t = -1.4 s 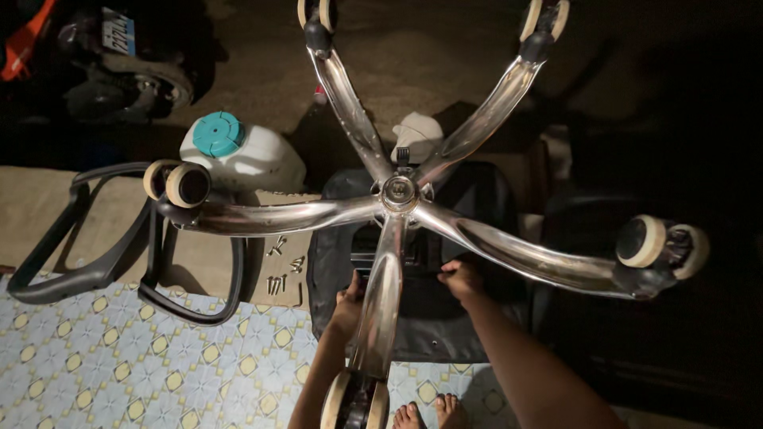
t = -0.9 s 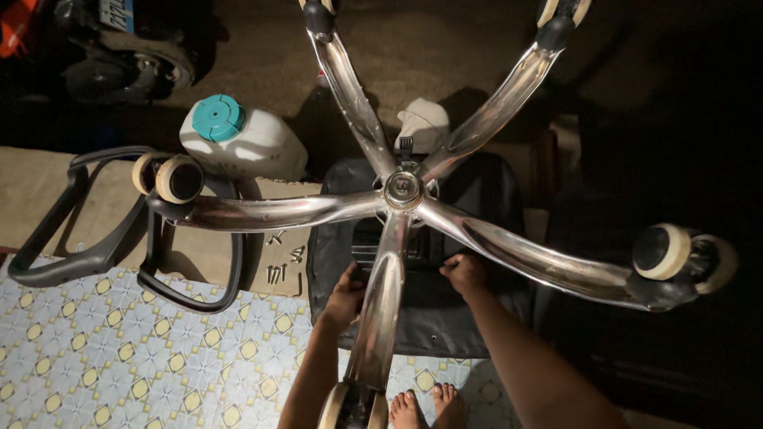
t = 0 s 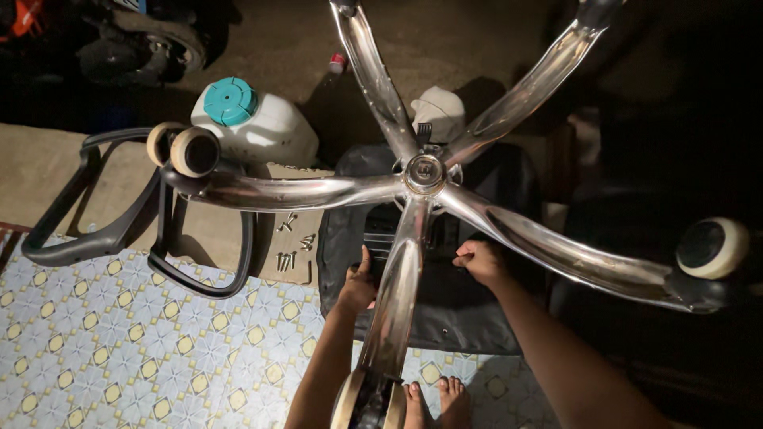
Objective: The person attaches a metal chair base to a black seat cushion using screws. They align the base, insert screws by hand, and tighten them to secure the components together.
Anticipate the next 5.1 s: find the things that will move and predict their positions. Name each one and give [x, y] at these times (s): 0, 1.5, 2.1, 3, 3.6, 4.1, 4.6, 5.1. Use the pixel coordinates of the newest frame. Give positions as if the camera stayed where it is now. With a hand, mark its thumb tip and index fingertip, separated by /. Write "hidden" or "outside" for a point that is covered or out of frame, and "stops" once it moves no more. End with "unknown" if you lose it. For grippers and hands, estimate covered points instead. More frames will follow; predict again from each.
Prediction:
chrome five-leg chair base with casters and mounting plate: [424, 174] [402, 172] [402, 170] [408, 174] [403, 172] [403, 171] [404, 185] [391, 222]
left hand: [380, 286]/[366, 249] [356, 255]/[357, 250] [348, 248]/[350, 244] [363, 252]/[360, 251] [363, 253]/[361, 254] [358, 253]/[356, 250] [364, 251]/[358, 249] [367, 265]/[369, 251]
right hand: [456, 262]/[460, 254] [451, 266]/[457, 257] [449, 259]/[453, 257] [451, 258]/[454, 257] [451, 257]/[455, 256] [452, 256]/[456, 256] [449, 252]/[456, 251] [445, 244]/[450, 248]

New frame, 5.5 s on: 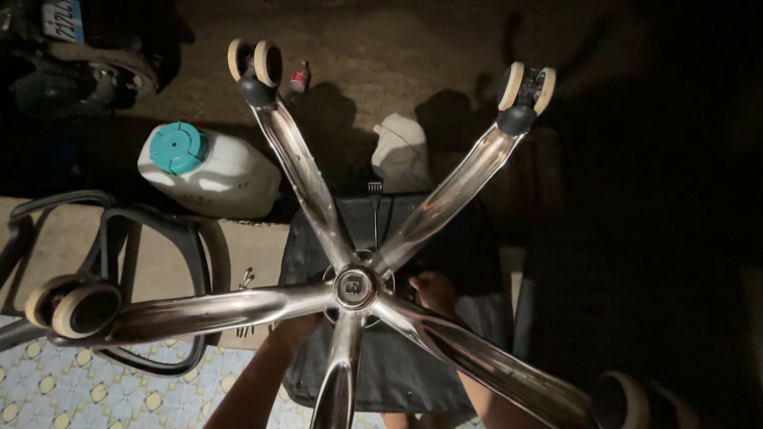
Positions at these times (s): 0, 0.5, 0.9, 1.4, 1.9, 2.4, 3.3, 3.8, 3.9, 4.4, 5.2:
chrome five-leg chair base with casters and mounting plate: [355, 287] [366, 283] [396, 275] [432, 294] [433, 298] [419, 301] [408, 301] [433, 304] [437, 304] [446, 307] [442, 293]
left hand: [308, 284]/[323, 283] [325, 294]/[317, 289] [294, 295]/[305, 282] unknown

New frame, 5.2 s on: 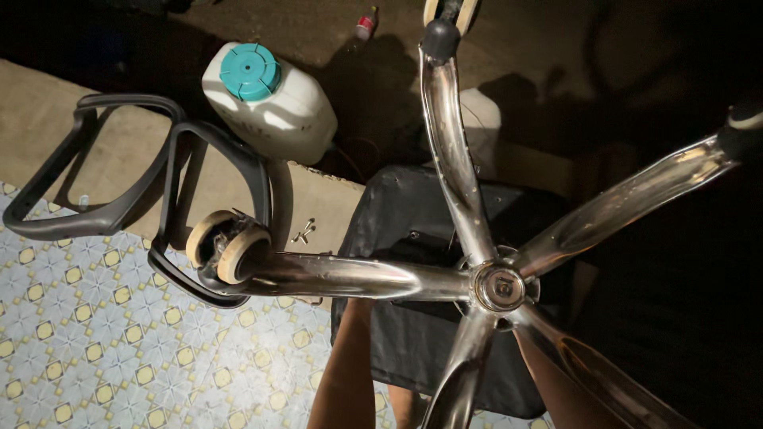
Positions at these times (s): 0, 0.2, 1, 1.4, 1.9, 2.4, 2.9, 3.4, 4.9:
chrome five-leg chair base with casters and mounting plate: [500, 287] [496, 280] [470, 182] [464, 130] [475, 173] [478, 164] [472, 163] [472, 118] [503, 142]
right hand: [465, 266]/[467, 261] [466, 262]/[469, 257] [481, 269]/[488, 253] [480, 247]/[485, 248] stops

